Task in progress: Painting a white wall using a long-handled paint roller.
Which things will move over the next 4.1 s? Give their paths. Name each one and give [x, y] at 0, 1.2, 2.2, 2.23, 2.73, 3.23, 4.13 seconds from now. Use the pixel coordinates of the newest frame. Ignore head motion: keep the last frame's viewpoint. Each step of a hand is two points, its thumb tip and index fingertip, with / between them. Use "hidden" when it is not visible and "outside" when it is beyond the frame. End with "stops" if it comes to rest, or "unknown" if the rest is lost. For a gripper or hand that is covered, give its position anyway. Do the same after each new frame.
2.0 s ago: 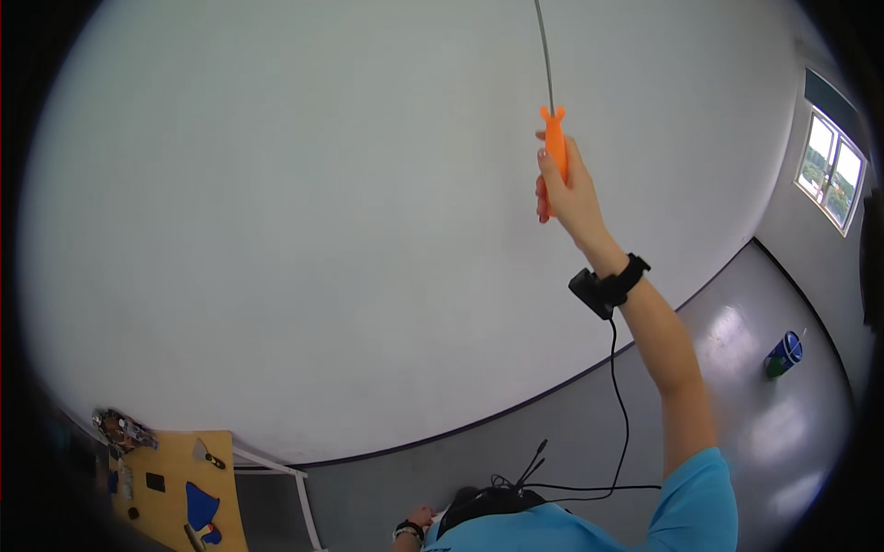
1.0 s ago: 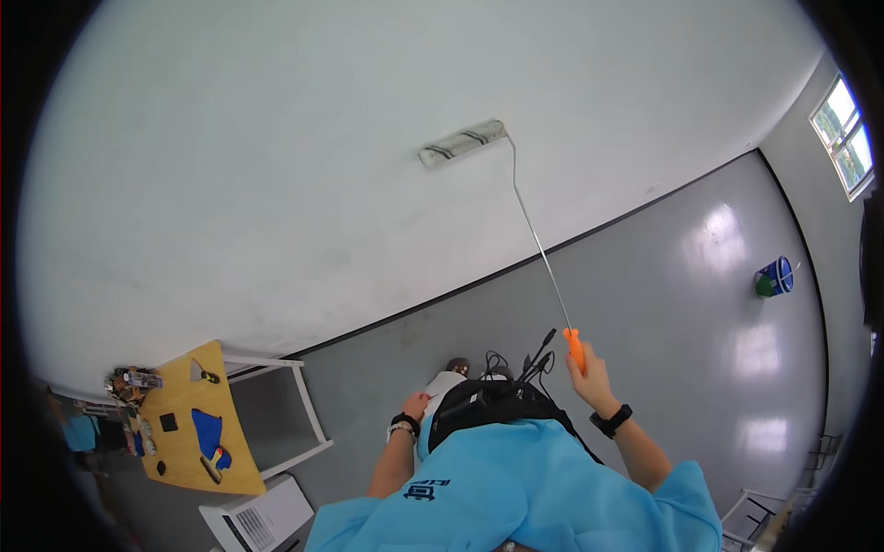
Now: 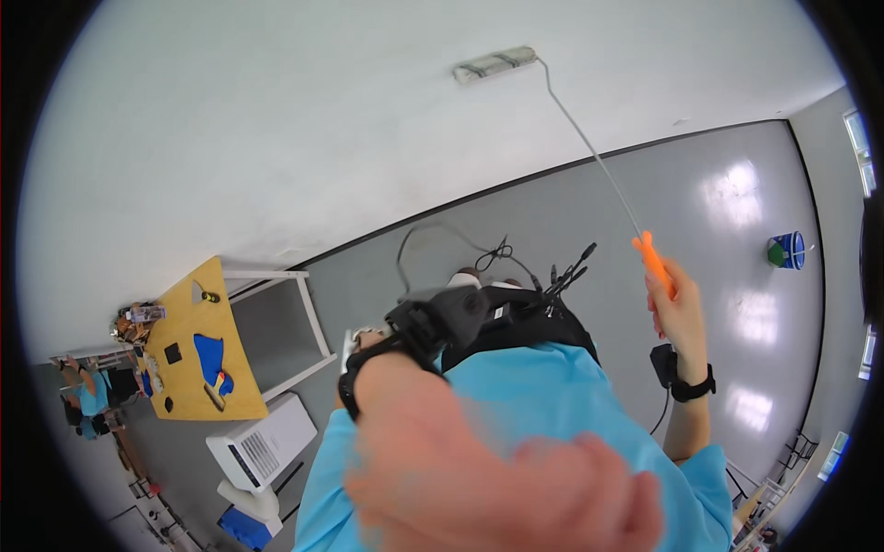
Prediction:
paint roller with orange handle: [590, 146] [566, 160] [553, 167] [554, 168] [547, 165] [517, 189] [483, 214]
left hand: [600, 547]/[600, 498] [678, 470]/[674, 516] [688, 470]/[708, 481] [699, 471]/[721, 486] [467, 179]/[489, 169] [448, 204]/[456, 207] [412, 327]/[417, 326]
right hand: [651, 271]/[646, 262] [630, 257]/[622, 252] [612, 261]/[605, 259] [611, 261]/[605, 259] [604, 254]/[598, 251] [537, 227]/[538, 238] [484, 244]/[489, 250]

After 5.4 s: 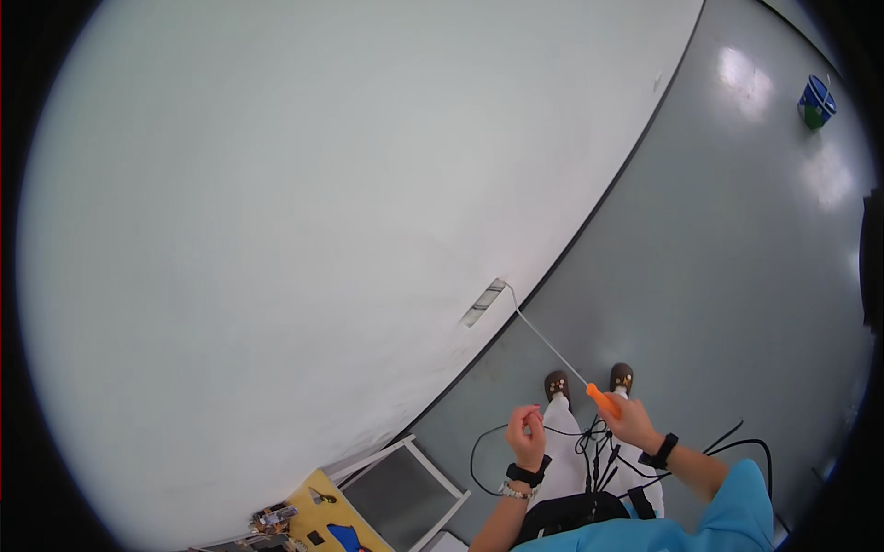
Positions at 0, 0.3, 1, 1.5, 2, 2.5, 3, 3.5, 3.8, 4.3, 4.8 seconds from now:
paint roller with orange handle: [544, 341] [512, 353] [272, 353] [193, 372] hidden hidden hidden [165, 394] [116, 346] hidden hidden
left hand: [530, 406]/[534, 404] [503, 428]/[506, 422] [469, 478]/[445, 460] [425, 495]/[389, 457] unknown
right hand: [601, 408]/[605, 392] [612, 447]/[608, 423] [453, 504]/[445, 469] outside/[411, 515] [481, 534]/[478, 495] [486, 526]/[487, 494] [456, 521]/[441, 512] [372, 501]/[345, 477] [331, 470]/[293, 436] unknown

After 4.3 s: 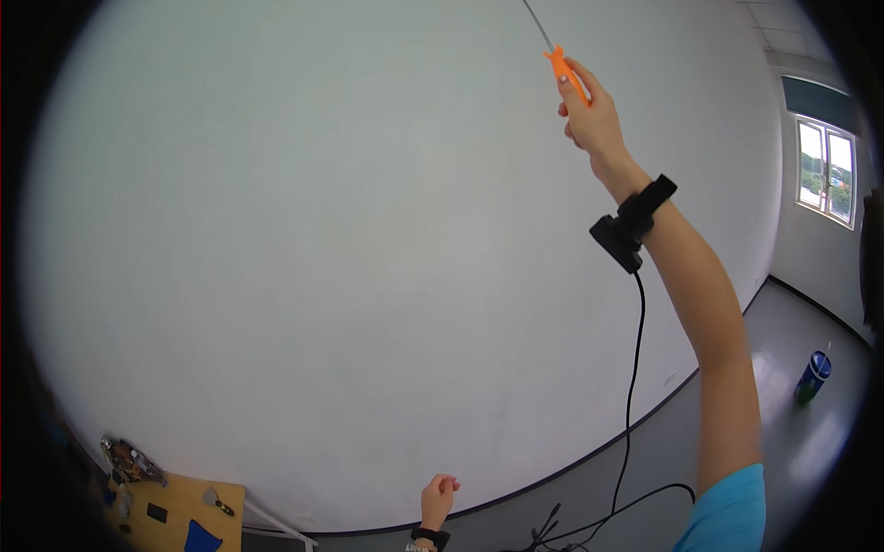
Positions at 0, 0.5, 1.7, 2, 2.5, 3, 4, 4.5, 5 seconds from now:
paint roller with orange handle: [540, 28] hidden [535, 438] [537, 376] [546, 391] [549, 435] [560, 468] [555, 477] [549, 482]
left hand: [450, 476]/[454, 478] [422, 528]/[427, 531] outside outside outside outside outside outside outside
right hand: [563, 78]/[564, 65] [527, 115]/[533, 105] [561, 509]/[567, 506] [561, 465]/[565, 465] [572, 475]/[578, 475] [580, 502]/[587, 504] [580, 499]/[589, 508] [563, 502]/[568, 510] [551, 500]/[555, 507]

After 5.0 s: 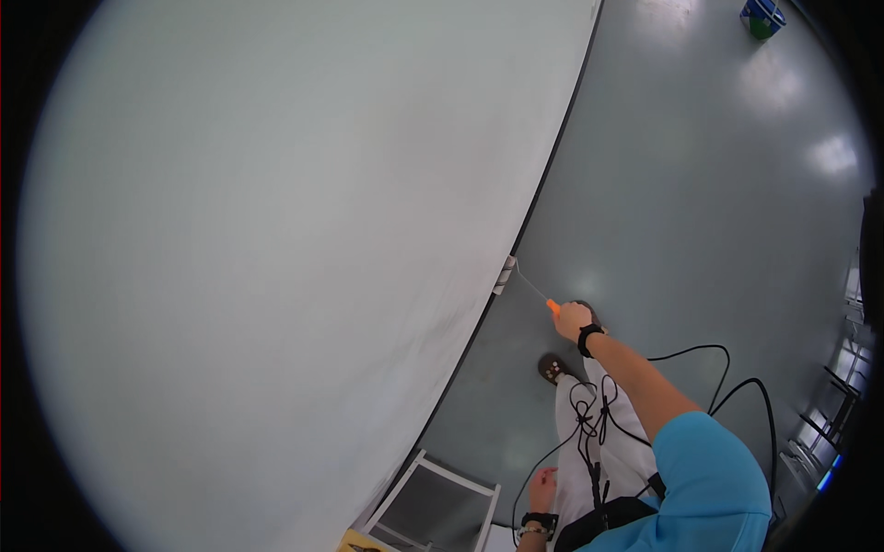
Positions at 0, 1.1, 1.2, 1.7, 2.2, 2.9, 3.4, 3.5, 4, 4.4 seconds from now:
paint roller with orange handle: [530, 286] [540, 326] [533, 349] outside hidden hidden hidden hidden hidden hidden
left hand: [550, 467]/[556, 466] [511, 462]/[515, 459] [498, 450]/[503, 448] [446, 491]/[454, 482] unknown
right hand: [552, 312]/[563, 314] [615, 379]/[625, 370] [620, 406]/[628, 394] outside/[612, 543] unknown

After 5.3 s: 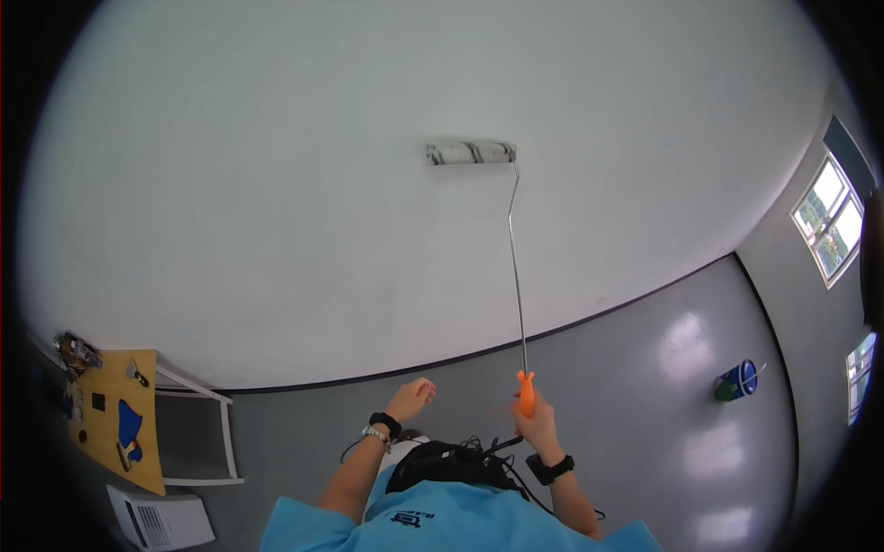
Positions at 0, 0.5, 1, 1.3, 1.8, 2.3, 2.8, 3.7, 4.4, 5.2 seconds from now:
paint roller with orange handle: [517, 276] [509, 323] [502, 339] [505, 304] [503, 315] [484, 247] [522, 327] [534, 311] [501, 318] [479, 322]
left hand: [429, 384]/[432, 387] [376, 442]/[380, 446] [383, 438]/[386, 442] [382, 441]/[385, 446] [385, 441]/[388, 445] [390, 437]/[392, 441] [390, 439]/[393, 444] [395, 437]/[397, 442] [390, 439]/[394, 444] [424, 375]/[426, 386]
right hand: [515, 400]/[518, 392] [528, 439]/[539, 434] [524, 438]/[534, 441] [523, 424]/[534, 423] [526, 427]/[538, 429] [523, 395]/[537, 390] [553, 420]/[564, 420] [607, 432]/[595, 426] [563, 367]/[549, 378] [505, 350]/[495, 350]

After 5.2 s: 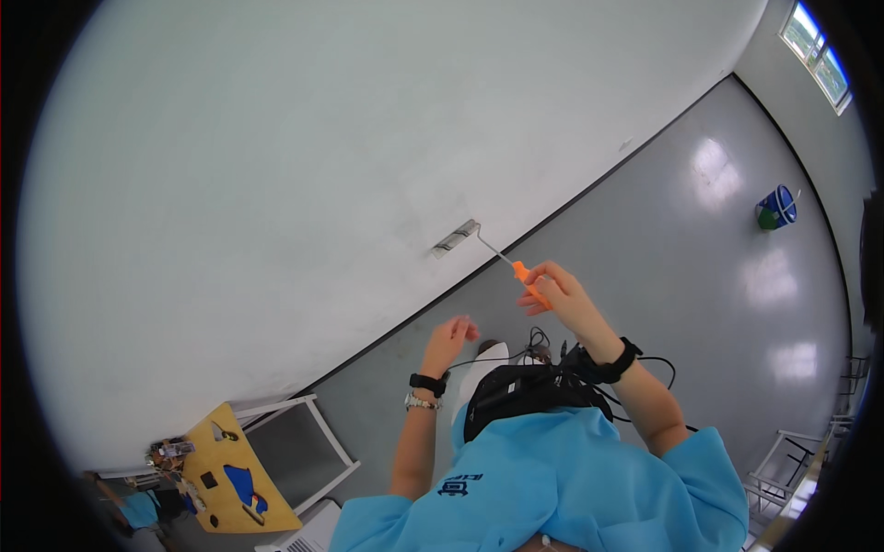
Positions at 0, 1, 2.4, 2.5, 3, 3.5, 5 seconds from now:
paint roller with orange handle: [499, 254] [464, 278] [449, 273] [446, 274] [450, 323] [449, 336] [459, 136]
left hand: [465, 317]/[472, 326] [466, 282]/[463, 288] [440, 269]/[446, 275] [435, 277]/[444, 283] [453, 359]/[470, 357] [480, 390]/[493, 384] [543, 302]/[520, 276]
right hand: [540, 276]/[528, 278] [558, 328]/[562, 307] [576, 323]/[570, 315] [578, 319]/[573, 310] [606, 267]/[595, 264] [612, 170]/[593, 171] [549, 326]/[540, 276]

